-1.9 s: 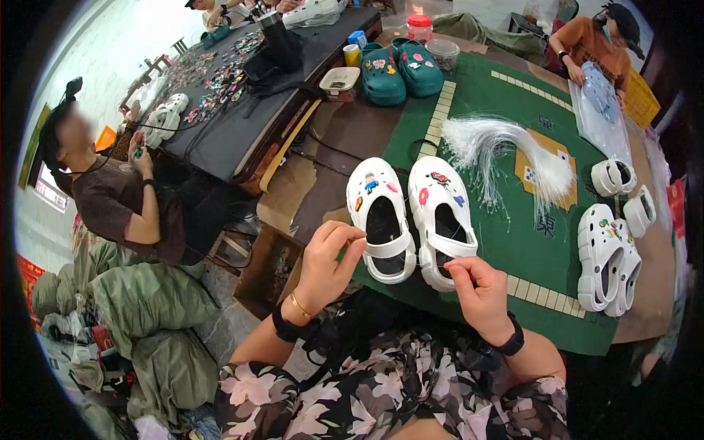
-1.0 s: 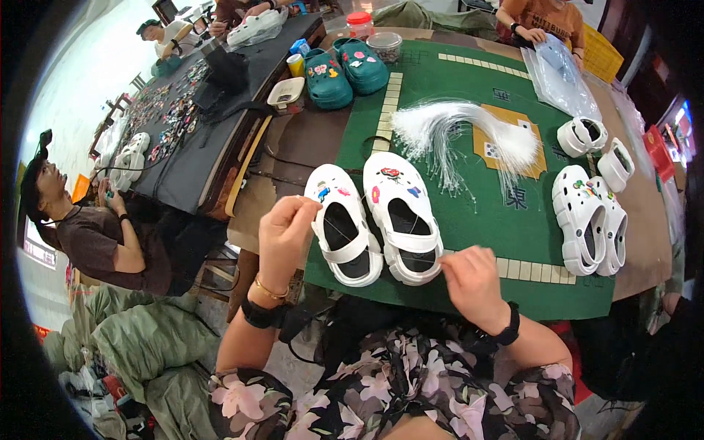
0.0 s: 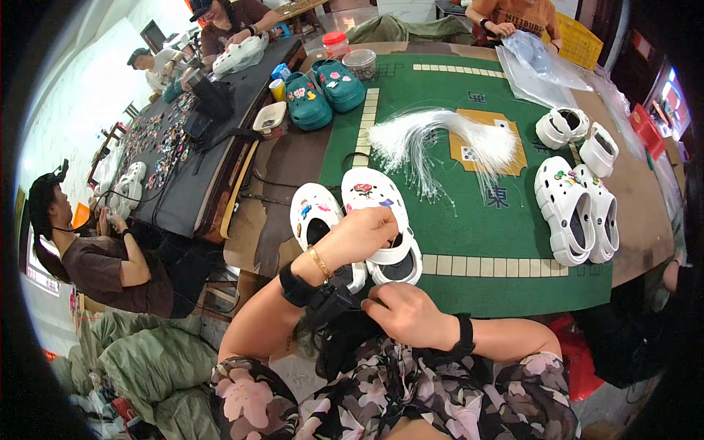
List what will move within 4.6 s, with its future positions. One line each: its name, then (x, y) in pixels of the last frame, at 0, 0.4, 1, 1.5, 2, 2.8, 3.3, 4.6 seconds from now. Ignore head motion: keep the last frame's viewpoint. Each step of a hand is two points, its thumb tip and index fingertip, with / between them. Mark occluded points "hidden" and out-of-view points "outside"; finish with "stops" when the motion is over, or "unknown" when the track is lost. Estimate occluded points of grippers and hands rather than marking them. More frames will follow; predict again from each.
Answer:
thin clear plastic tie: (382, 269) (401, 239) (391, 215) (388, 200) (383, 202) (375, 213) (369, 229) hidden
left hand: (394, 226)/(390, 234) (391, 224)/(394, 226) (390, 232)/(392, 232) (360, 197)/(373, 200) (370, 207)/(376, 226) (369, 222)/(349, 245) (369, 233)/(355, 253) (344, 241)/(340, 241)
right hand: (381, 317)/(373, 306) (408, 264)/(403, 251) (399, 217)/(390, 214) (413, 195)/(407, 195) (398, 205)/(391, 188) (385, 221)/(376, 202) (376, 239)/(371, 224) (395, 237)/(388, 220)

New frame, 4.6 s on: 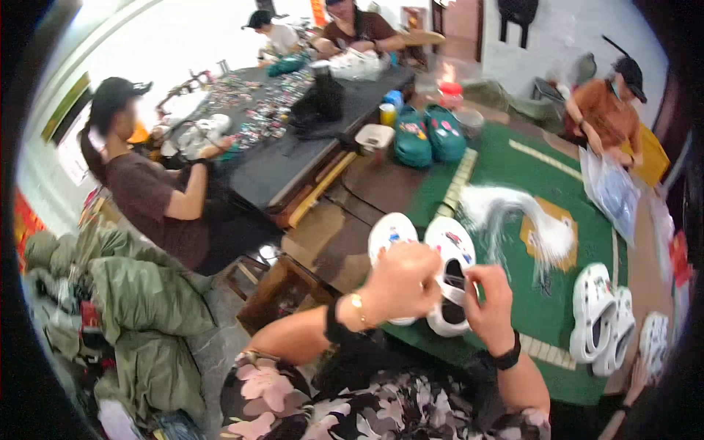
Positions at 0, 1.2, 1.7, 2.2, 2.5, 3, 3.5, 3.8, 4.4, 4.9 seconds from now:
white clog with charms: (393, 247) (607, 237) (616, 246) stops
white clog with charms: (450, 273) (633, 269) (637, 279) (631, 279) stops
teal clog with charms: (412, 137) (412, 137) (412, 137) (412, 137) (412, 137) (412, 137) (412, 137) (412, 140) (429, 139) (445, 321)
teal clog with charms: (445, 134) (445, 134) (445, 134) (445, 134) (445, 134) (445, 134) (445, 134) (447, 146) (448, 98) (415, 266)
left hand: (432, 277)/(430, 276) outside unknown
right hand: (467, 289)/(470, 273) (641, 247)/(646, 236) (619, 282)/(622, 274) (603, 274)/(605, 266) (584, 272)/(585, 263) (532, 205)/(530, 195) (451, 132)/(437, 107) (436, 134)/(424, 119) (468, 130)/(465, 129) (462, 291)/(458, 284)

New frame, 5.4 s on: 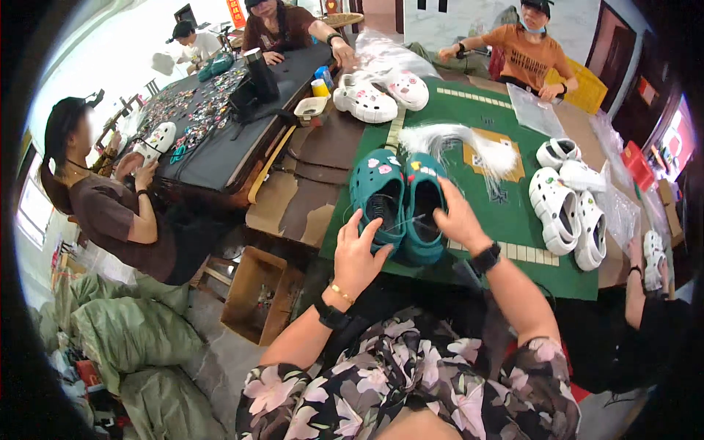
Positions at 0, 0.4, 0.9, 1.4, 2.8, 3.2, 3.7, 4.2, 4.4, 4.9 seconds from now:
teal clog with charms: (425, 209) (426, 202) (427, 200) (421, 188) stops
thin clear plastic tie: hidden hidden hidden hidden (492, 188) (487, 240) (465, 214) (483, 257) (477, 259) (412, 240)
left hand: (385, 248)/(377, 220) (385, 253)/(386, 234) (396, 255)/(398, 227) (398, 220)/(401, 194) (462, 204)/(462, 204) (462, 205)/(471, 213) (472, 236)/(469, 250) (458, 283)/(449, 281) (434, 276)/(434, 268) (436, 278)/(446, 271)
right hand: (438, 212)/(441, 179) (444, 200)/(442, 175) (437, 222)/(445, 189) (464, 177)/(464, 162) (496, 173)/(495, 177) (483, 196)/(483, 201) (441, 172)/(446, 175) (459, 157)/(467, 160) (465, 167)/(462, 174) (426, 247)/(417, 254)

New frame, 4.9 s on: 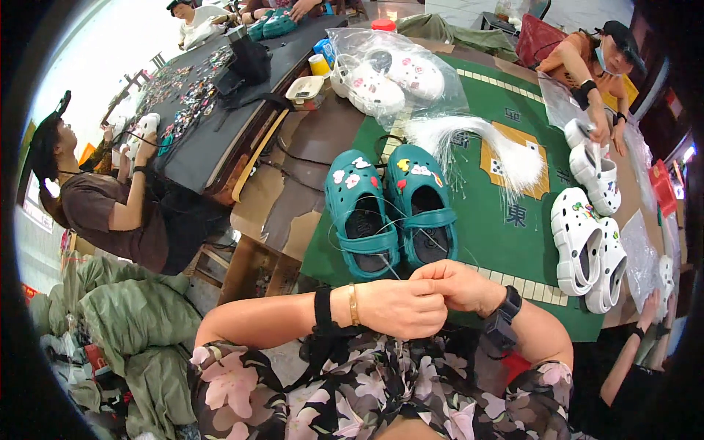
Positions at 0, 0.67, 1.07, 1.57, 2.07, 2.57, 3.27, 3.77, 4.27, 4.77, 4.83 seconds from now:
thin clear plastic tie: (401, 275) (412, 272) (409, 279) (390, 256) (392, 246) (418, 228) (421, 217) (429, 189) stops
left hand: (421, 323)/(435, 318) (409, 323)/(417, 320) (397, 319)/(411, 306) (357, 227)/(358, 222) (342, 190)/(347, 192) (405, 172)/(405, 182) (426, 203)/(420, 206) (425, 184)/(424, 184) (415, 187)/(418, 182) stops
right hand: (416, 285)/(405, 292) (410, 283)/(400, 288) (411, 283)/(407, 289) (389, 258)/(387, 265) (432, 283)/(428, 282) (443, 272)/(441, 263) (432, 250)/(429, 239) (438, 193)/(438, 184) (439, 183)/(438, 182) stops

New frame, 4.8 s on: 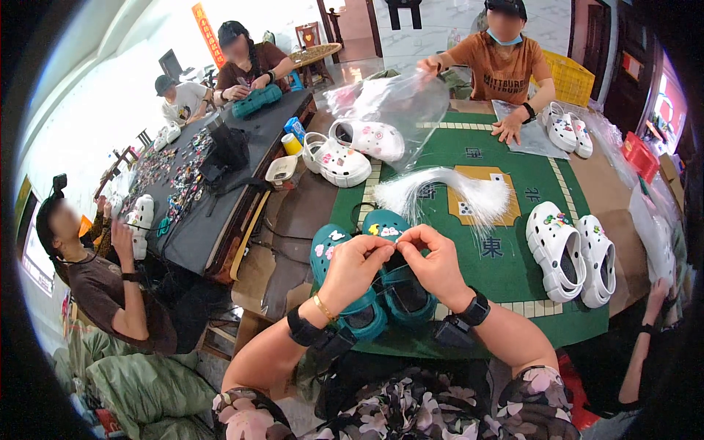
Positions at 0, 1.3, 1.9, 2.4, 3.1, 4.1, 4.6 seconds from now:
left hand: (388, 250)/(387, 246) (382, 251)/(380, 249) (387, 259)/(384, 255) (390, 262)/(386, 259) (360, 259)/(350, 248) (329, 312)/(321, 299) (319, 299)/(315, 294)
right hand: (403, 243)/(403, 242) (401, 253)/(400, 248) (398, 253)/(398, 258) (397, 254)/(396, 262) (433, 225)/(436, 221) (374, 303)/(372, 289) (377, 312)/(373, 294)

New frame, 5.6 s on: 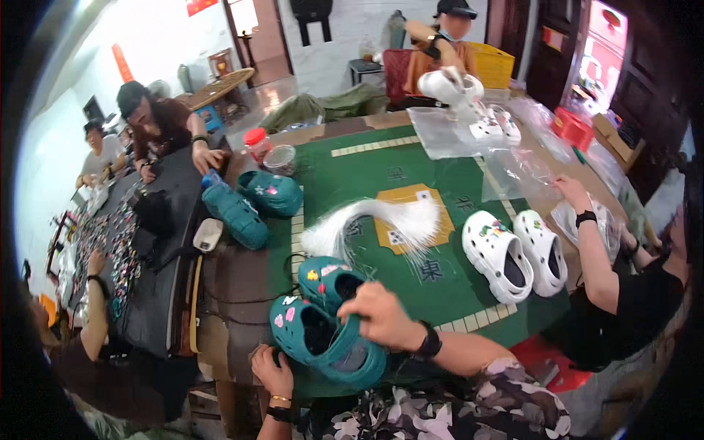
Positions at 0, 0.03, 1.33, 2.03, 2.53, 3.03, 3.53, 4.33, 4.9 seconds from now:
teal clog with charms: (336, 288) (338, 286) (516, 202) stops
teal clog with charms: (324, 341) (331, 337) (464, 198) stops
teal clog with star charms: (234, 216) (234, 216) (227, 208) (256, 233) (266, 227) (267, 221) (263, 209) (326, 303) (350, 311)
teal clog with star charms: (271, 192) (271, 192) (271, 192) (271, 192) (269, 194) (275, 189) (307, 245) (313, 350) (305, 322)
left hand: (280, 357)/(272, 351) (279, 357)/(271, 351) (263, 217)/(224, 208) (255, 228)/(233, 218) (250, 202)/(241, 182) (264, 203)/(255, 189) (265, 240)/(272, 237) (348, 391)/(327, 365) (318, 358)/(304, 340)
right hand: (355, 323)/(344, 315) (361, 309)/(351, 300) (440, 326)/(439, 315) (437, 324)/(435, 316) (435, 329)/(432, 321) (436, 326)/(433, 320) (436, 320)/(434, 316) (367, 324)/(362, 311) (368, 324)/(376, 312)

